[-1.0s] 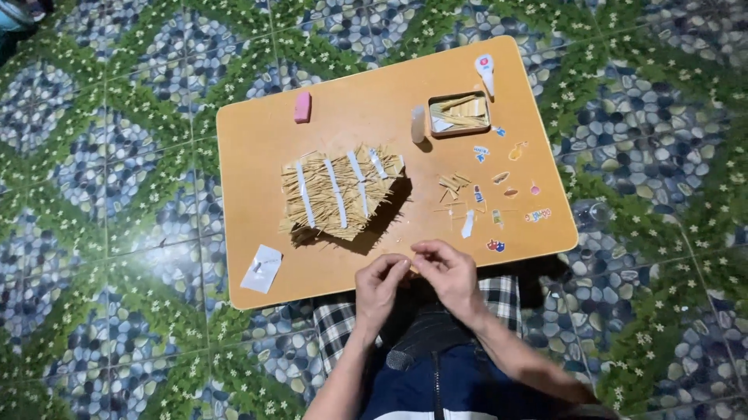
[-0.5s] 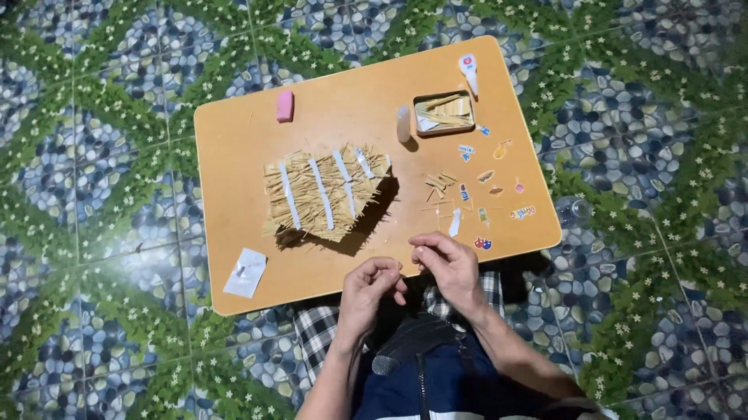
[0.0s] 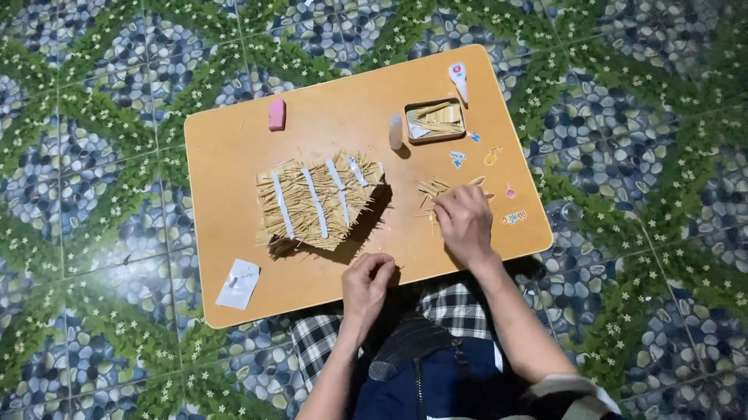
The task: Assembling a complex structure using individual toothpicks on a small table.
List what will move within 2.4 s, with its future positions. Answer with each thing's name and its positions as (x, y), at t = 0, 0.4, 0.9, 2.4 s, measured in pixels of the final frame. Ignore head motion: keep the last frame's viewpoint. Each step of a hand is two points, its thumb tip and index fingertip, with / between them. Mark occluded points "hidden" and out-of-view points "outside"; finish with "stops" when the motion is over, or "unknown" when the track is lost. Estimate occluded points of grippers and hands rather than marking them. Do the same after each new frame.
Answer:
single toothpick: (432, 222) (429, 221) (421, 236) hidden
left hand: (392, 264)/(393, 263) (412, 246)/(409, 244) (409, 243)/(409, 239) (399, 271)/(399, 270)
right hand: (435, 204)/(435, 204) (434, 217)/(434, 216) (429, 236)/(431, 237) (418, 272)/(418, 268)

